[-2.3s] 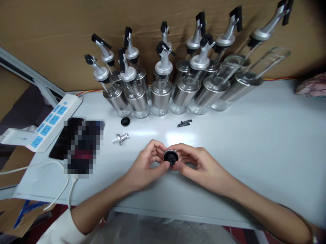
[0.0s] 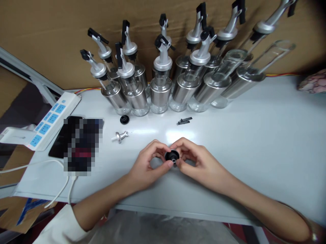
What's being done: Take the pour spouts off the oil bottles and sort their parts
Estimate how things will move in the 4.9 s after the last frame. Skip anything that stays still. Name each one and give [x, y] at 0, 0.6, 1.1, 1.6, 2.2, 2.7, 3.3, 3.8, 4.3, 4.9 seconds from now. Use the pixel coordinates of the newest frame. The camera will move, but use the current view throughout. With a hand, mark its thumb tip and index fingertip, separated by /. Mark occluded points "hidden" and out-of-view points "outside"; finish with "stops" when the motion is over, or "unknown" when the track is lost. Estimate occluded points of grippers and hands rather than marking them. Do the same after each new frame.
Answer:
silver pour spout with black stopper: [172, 156] [170, 153] [169, 150] [170, 154] [167, 151] [168, 152] [173, 155] [173, 154] stops
black spout lever: [184, 123] [184, 123] [184, 123] [184, 123] [183, 124] [185, 132] [177, 140] [175, 140] stops
left hand: [174, 162]/[170, 154] [170, 159]/[170, 150] [173, 161]/[170, 147] [175, 165]/[174, 152] [172, 161]/[173, 150] [174, 163]/[175, 149] [177, 173]/[181, 157] [176, 171]/[179, 155] stops
right hand: [176, 163]/[171, 155] [174, 162]/[172, 152] [174, 160]/[173, 151] [175, 158]/[175, 156] [191, 132]/[184, 125] [193, 133]/[188, 133] [187, 143]/[182, 145] [183, 147]/[176, 149] [182, 146]/[177, 148] [180, 149]/[175, 147]

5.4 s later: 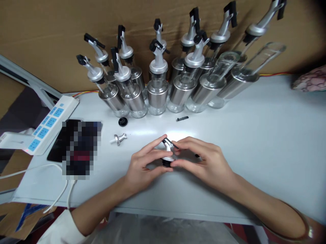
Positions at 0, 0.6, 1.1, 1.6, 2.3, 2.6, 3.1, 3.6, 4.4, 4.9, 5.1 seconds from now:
silver pour spout with black stopper: [168, 155] [167, 154] [167, 154] [167, 154] [170, 156] [172, 162] [175, 168] [175, 160] [172, 152] stops
black spout lever: [171, 143] [171, 144] [170, 144] [171, 144] [173, 145] [174, 150] [182, 154] [177, 157] [169, 162] stops
left hand: [173, 170]/[173, 156] [173, 169]/[174, 155] [173, 170]/[173, 154] [173, 170]/[173, 157] [171, 170]/[174, 161] [175, 180]/[167, 163] [177, 182]/[167, 168] [169, 171]/[167, 151] [164, 159]/[164, 156] stops
right hand: [171, 160]/[170, 150] [173, 159]/[171, 153] [173, 159]/[171, 153] [174, 155]/[174, 150] [174, 154]/[175, 153] [173, 158]/[175, 154] [174, 170]/[182, 168] [174, 162]/[165, 154] [170, 164]/[170, 144] [171, 165]/[169, 143] [172, 164]/[172, 138]

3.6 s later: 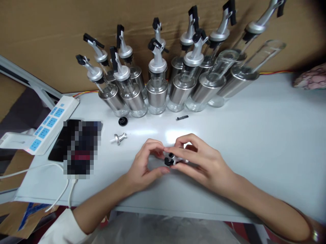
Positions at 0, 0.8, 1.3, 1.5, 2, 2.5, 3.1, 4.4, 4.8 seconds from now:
silver pour spout with black stopper: [175, 159] [172, 151] [172, 150] [172, 149] [173, 149] [172, 152] [173, 154] [171, 156] [178, 161]
black spout lever: [177, 156] [168, 160] [168, 160] [168, 159] [170, 158] hidden hidden [163, 146] [168, 151]
left hand: [169, 170]/[167, 150] [164, 158]/[164, 155] [161, 157]/[161, 155] [162, 157]/[161, 156] [161, 154]/[159, 154] [164, 152]/[160, 151] [163, 153]/[160, 152] [161, 154]/[160, 145] [166, 159]/[167, 151]
right hand: [174, 161]/[164, 153] [170, 163]/[170, 143] [170, 163]/[168, 142] [171, 163]/[172, 137] [181, 152]/[174, 146] [179, 153]/[173, 146] [180, 156]/[172, 148] [172, 167]/[171, 144] [173, 170]/[174, 152]

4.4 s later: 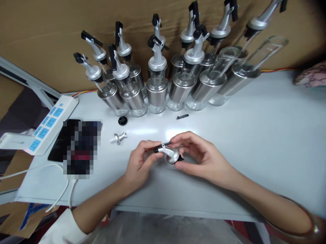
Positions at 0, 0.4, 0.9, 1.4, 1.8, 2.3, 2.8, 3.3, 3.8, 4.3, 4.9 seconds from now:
silver pour spout with black stopper: [171, 155] [178, 160] [183, 154] [177, 155] [175, 158] [175, 160] [175, 159] [170, 154] [178, 163] [234, 166] [303, 171]
black spout lever: [163, 146] [168, 151] [170, 153] [167, 145] [166, 147] [166, 149] [166, 149] [165, 149] [170, 161] [209, 161] hidden
left hand: [161, 154]/[160, 145] [167, 159]/[168, 150] [171, 164]/[168, 154] [160, 152]/[159, 145] [165, 154]/[159, 147] [163, 155]/[160, 151] [165, 157]/[163, 145] [163, 155]/[162, 152] [178, 164]/[173, 163] [242, 81]/[282, 19] [239, 74]/[238, 28]
right hand: [172, 167]/[171, 144] [173, 169]/[174, 151] [178, 157]/[175, 151] [173, 167]/[166, 145] [170, 170]/[172, 149] [171, 172]/[175, 149] [171, 171]/[173, 155] [174, 167]/[169, 171] [177, 159]/[187, 174] [263, 172]/[223, 177] unknown

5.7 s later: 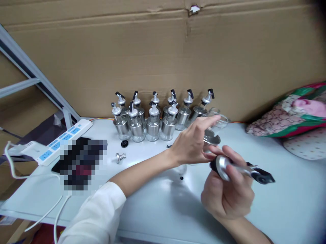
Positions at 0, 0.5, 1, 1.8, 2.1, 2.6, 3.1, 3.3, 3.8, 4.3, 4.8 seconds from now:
silver pour spout with black stopper: [199, 166] [184, 165] [172, 149] [165, 143] [166, 139] [169, 127] [171, 131] [171, 131] [171, 135] [193, 117] [199, 113]
black spout lever: [213, 159] [196, 157] [179, 138] [173, 136] [171, 130] [172, 119] [177, 123] [177, 124] [177, 127] [200, 106] [204, 104]
glass oil bottle with steel sleeve: [206, 141] [160, 160] [160, 159] [163, 159] [162, 159] [161, 158] [162, 158] [161, 159] [161, 160] [177, 141] [186, 129]
left hand: [219, 147]/[221, 117] [166, 167]/[157, 145] [171, 171]/[165, 151] [173, 171]/[171, 151] [172, 174]/[170, 152] [171, 174]/[170, 152] [170, 175]/[170, 157] [170, 175]/[171, 155] [170, 176]/[172, 155] [169, 163]/[168, 151] [165, 162]/[169, 157]

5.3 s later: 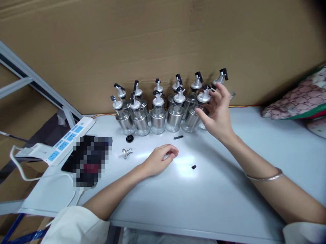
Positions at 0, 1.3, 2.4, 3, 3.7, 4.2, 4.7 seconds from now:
bare silver pour spout: [126, 153] [167, 159] [169, 158] [168, 157] [172, 160] stops
small black spout cap: [194, 167] [194, 167] [193, 164] [186, 158] [178, 150] stops
left hand: [173, 155]/[179, 155] [164, 157]/[162, 153] [172, 168]/[173, 159] [170, 167]/[172, 158] [172, 170]/[176, 160] stops
right hand: [193, 111]/[213, 84] [171, 154]/[172, 158] [200, 164]/[194, 170] [175, 154]/[174, 156] [179, 153]/[178, 150] [180, 154]/[175, 151] [179, 153]/[179, 153]

